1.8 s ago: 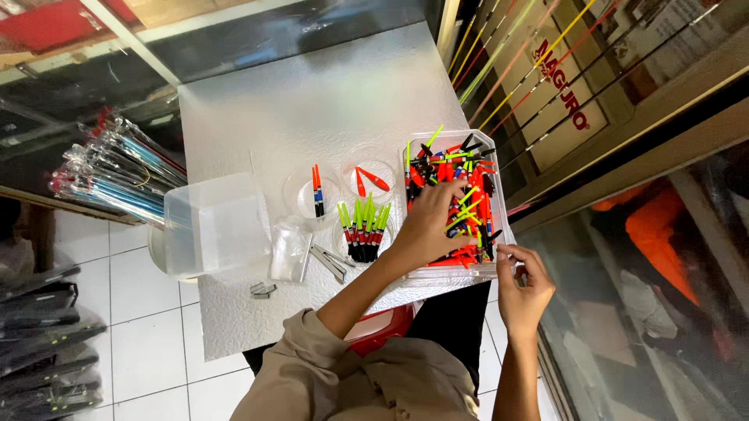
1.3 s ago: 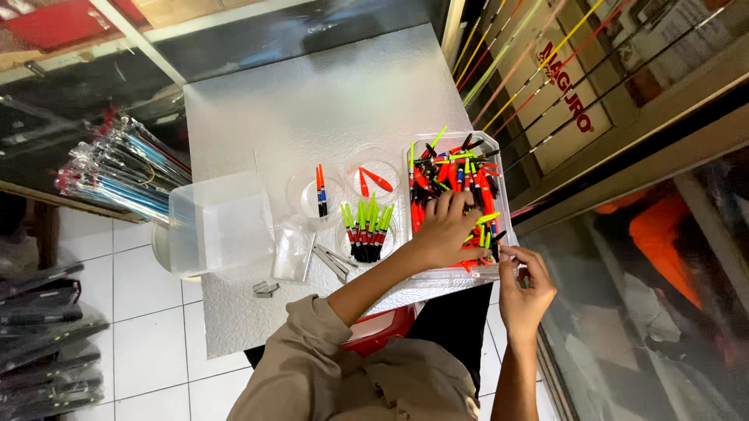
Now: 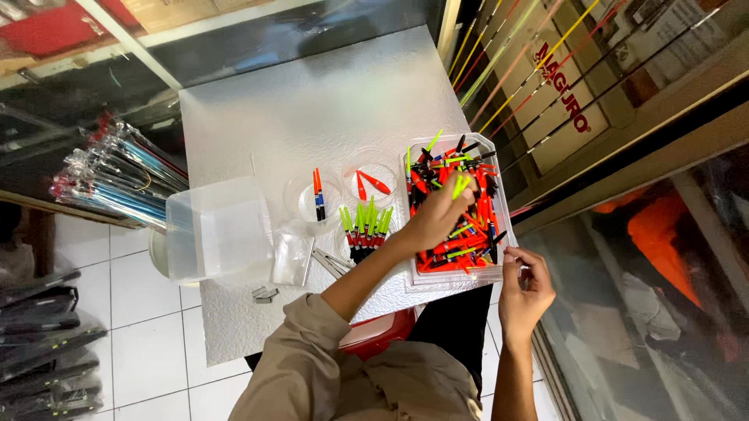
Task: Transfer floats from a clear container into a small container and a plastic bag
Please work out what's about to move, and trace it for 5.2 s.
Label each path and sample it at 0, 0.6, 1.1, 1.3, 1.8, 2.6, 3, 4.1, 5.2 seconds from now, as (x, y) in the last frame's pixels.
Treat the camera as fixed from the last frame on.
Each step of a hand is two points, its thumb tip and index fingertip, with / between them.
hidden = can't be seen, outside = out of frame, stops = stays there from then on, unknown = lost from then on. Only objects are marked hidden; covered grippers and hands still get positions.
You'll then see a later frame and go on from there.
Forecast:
left hand: (465, 195)/(474, 190) (482, 184)/(489, 166) (482, 191)/(470, 163) (502, 208)/(482, 167) (484, 226)/(487, 188) (496, 221)/(470, 203) (491, 226)/(463, 206) (483, 215)/(461, 211) (479, 198)/(486, 186)
right hand: (507, 255)/(507, 251) (508, 253)/(507, 249) (507, 254)/(506, 250) (509, 254)/(508, 251) (506, 253)/(506, 250) (509, 254)/(507, 250) (509, 254)/(507, 250) (507, 258)/(506, 254) (480, 246)/(481, 241)

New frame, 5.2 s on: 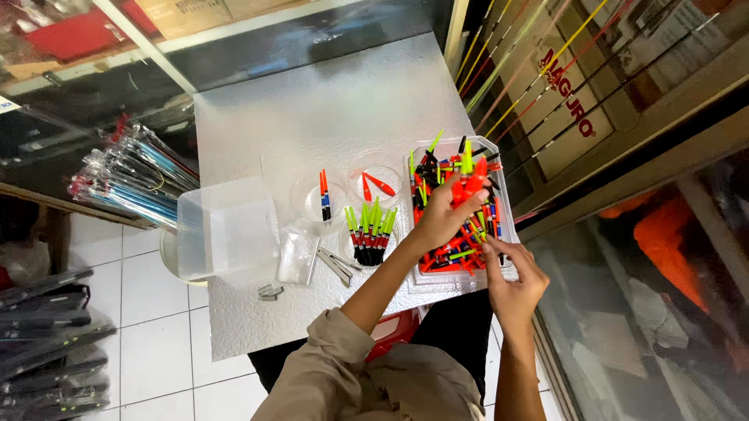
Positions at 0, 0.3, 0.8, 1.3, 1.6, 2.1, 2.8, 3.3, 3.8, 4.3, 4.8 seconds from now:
bunch of red and green fishing floats: (468, 182) (456, 176) (462, 181) (444, 182) (423, 174) (419, 176) (435, 186) (440, 192) (373, 220) (293, 255) (283, 256)
orange-tipped float with blue band: hidden hidden hidden hidden (462, 215) (479, 225) (491, 199) (444, 221) (396, 244) (323, 257) (333, 194)
left hand: (483, 197)/(490, 186) (475, 182)/(478, 175) (476, 194)/(482, 190) (472, 186)/(457, 200) (443, 167)/(430, 189) (433, 167)/(447, 141) (467, 188)/(440, 144) (479, 187)/(479, 180) (404, 217)/(405, 223) (329, 245)/(336, 250) (298, 244)/(312, 235)
right hand: (484, 244)/(484, 239) (510, 256)/(514, 251) (500, 227)/(507, 226) (459, 221)/(461, 217) (460, 221)/(456, 210) (482, 234)/(489, 225) (477, 210)/(494, 204) (461, 210)/(472, 209) (414, 220)/(421, 205) (336, 225)/(331, 220) (333, 169)/(329, 164)

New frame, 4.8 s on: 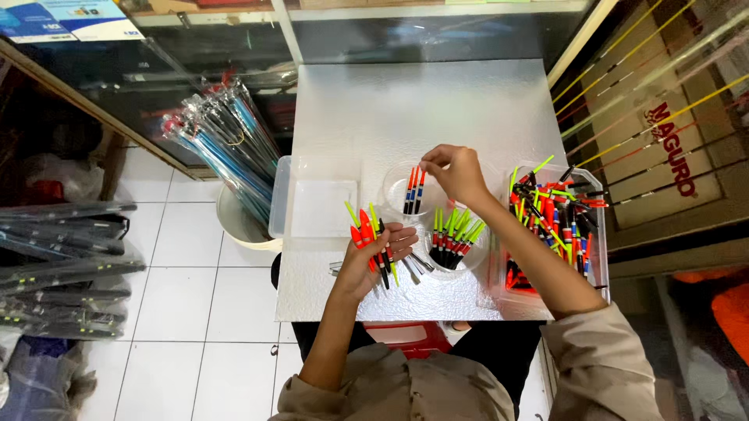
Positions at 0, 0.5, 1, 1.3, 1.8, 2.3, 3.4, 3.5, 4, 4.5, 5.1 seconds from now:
bunch of red and green fishing floats: (370, 239) (373, 237) (374, 235) (385, 235) (389, 243) (402, 248) (393, 235) (394, 234) (392, 232) (376, 234) (397, 240)
green-tipped fishing float: hidden hidden hidden (421, 252) (497, 233) (466, 236) hidden hidden hidden hidden hidden
green-tipped fishing float: hidden hidden hidden hidden hidden hidden hidden hidden (413, 250) (479, 239) (465, 232)
red teardrop fishing float: hidden hidden hidden hidden hidden hidden hidden hidden (393, 223) (375, 225) (401, 233)
left hand: (389, 230)/(400, 225) (393, 228)/(404, 221) (392, 219)/(399, 209) (403, 221)/(412, 212) (407, 232)/(418, 227) (427, 248)/(440, 244) (416, 228)/(423, 223) (418, 227)/(425, 221) (417, 223)/(424, 213) (398, 224)/(406, 214) (423, 240)/(434, 238)
right hand: (425, 167)/(422, 161) (421, 178)/(420, 169) (423, 246)/(417, 230) (431, 253)/(427, 242) (487, 241)/(481, 236) (452, 222)/(446, 210) (463, 221)/(463, 214) (462, 223)/(461, 213) (418, 264)/(419, 251) (480, 249)/(490, 206) (456, 226)/(463, 205)

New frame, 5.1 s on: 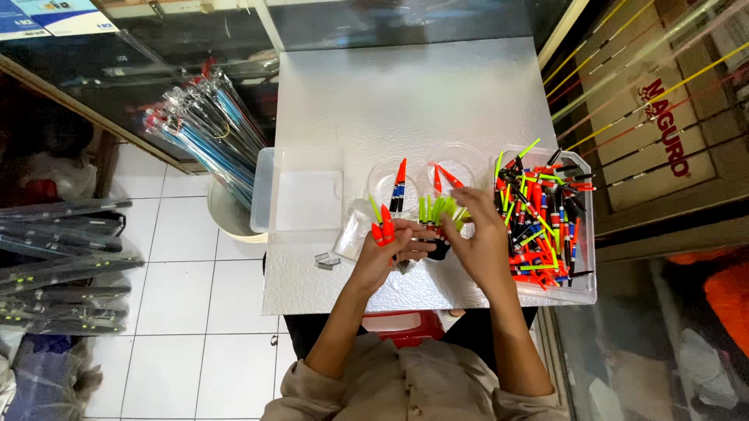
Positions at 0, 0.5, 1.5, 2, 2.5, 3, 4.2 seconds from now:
bunch of red and green fishing floats: (384, 230) (400, 237) (396, 226) (396, 220) (384, 225) stops
red teardrop fishing float: (387, 223) (408, 228) (446, 197) (464, 182) stops
left hand: (410, 230)/(422, 227) (423, 243)/(418, 248) (402, 207)/(422, 205) (396, 196)/(417, 186) (384, 198)/(410, 196) (387, 199)/(401, 219) (360, 196)/(398, 206)
right hand: (443, 214)/(449, 193) (409, 242)/(409, 213) (469, 189)/(465, 183) (418, 230)/(413, 214) (467, 197)/(466, 190) (468, 196)/(468, 185) (450, 216)/(449, 206)

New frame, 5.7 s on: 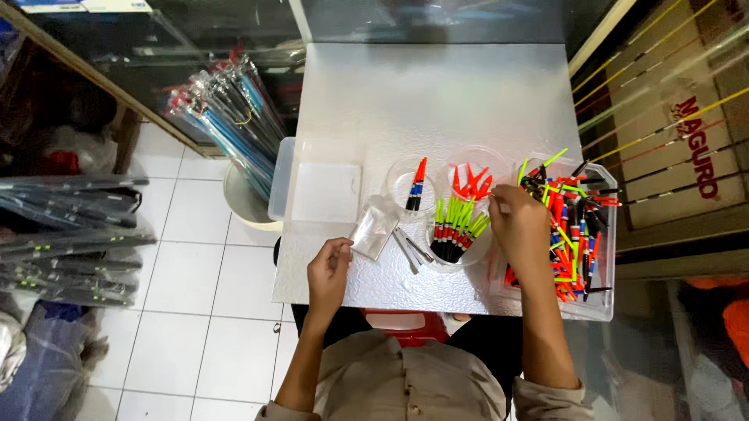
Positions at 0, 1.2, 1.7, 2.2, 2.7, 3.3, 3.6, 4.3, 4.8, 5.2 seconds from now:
small clear plastic bag: (374, 229) (376, 221) (426, 245) (427, 259) (405, 256) (416, 266) (422, 265) (423, 258) (418, 245) (418, 239)
left hand: (345, 248)/(352, 245) (389, 261)/(382, 234) (400, 262)/(397, 244) (430, 260)/(431, 257) (406, 267)/(387, 255) (408, 259)/(397, 236) (409, 256)/(399, 236) (400, 249)/(401, 228) (410, 245)/(412, 248) (405, 238)/(406, 234)
right hand: (492, 200)/(491, 195) (417, 215)/(412, 214) (447, 237)/(454, 232) (436, 251)/(444, 249) (431, 249)/(442, 246) (422, 262)/(430, 256) (434, 260)/(440, 256) (449, 254)/(456, 239) (426, 242)/(425, 238) (450, 240)/(443, 237)

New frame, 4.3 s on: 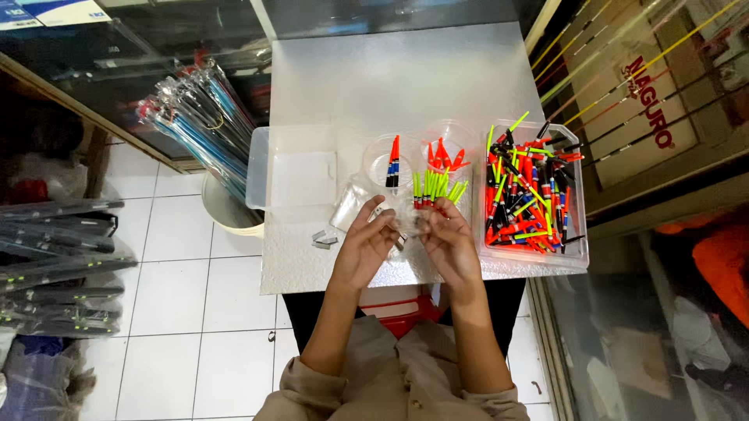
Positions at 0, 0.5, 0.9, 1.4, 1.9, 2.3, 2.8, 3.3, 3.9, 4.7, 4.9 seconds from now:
small clear plastic bag: (405, 216) (399, 201) (400, 200) (401, 208) (400, 204) (404, 212) (405, 207) (404, 206) (397, 212) stops
left hand: (383, 218)/(382, 199) (392, 212)/(395, 213) (387, 207)/(387, 203) (396, 211)/(389, 204) (387, 203)/(386, 196) (381, 210)/(379, 202) (394, 206)/(389, 201) (382, 206)/(380, 199) (382, 208)/(375, 193) (389, 217)/(385, 203) (383, 215)/(387, 206)
right hand: (432, 219)/(437, 204) (408, 208)/(406, 204) (431, 206)/(424, 204) (397, 219)/(414, 199) (417, 206)/(411, 207) (428, 212)/(416, 205) (407, 221)/(419, 210) (417, 206)/(420, 201) (422, 223)/(424, 220) (404, 214)/(406, 204) (413, 212)/(409, 207)

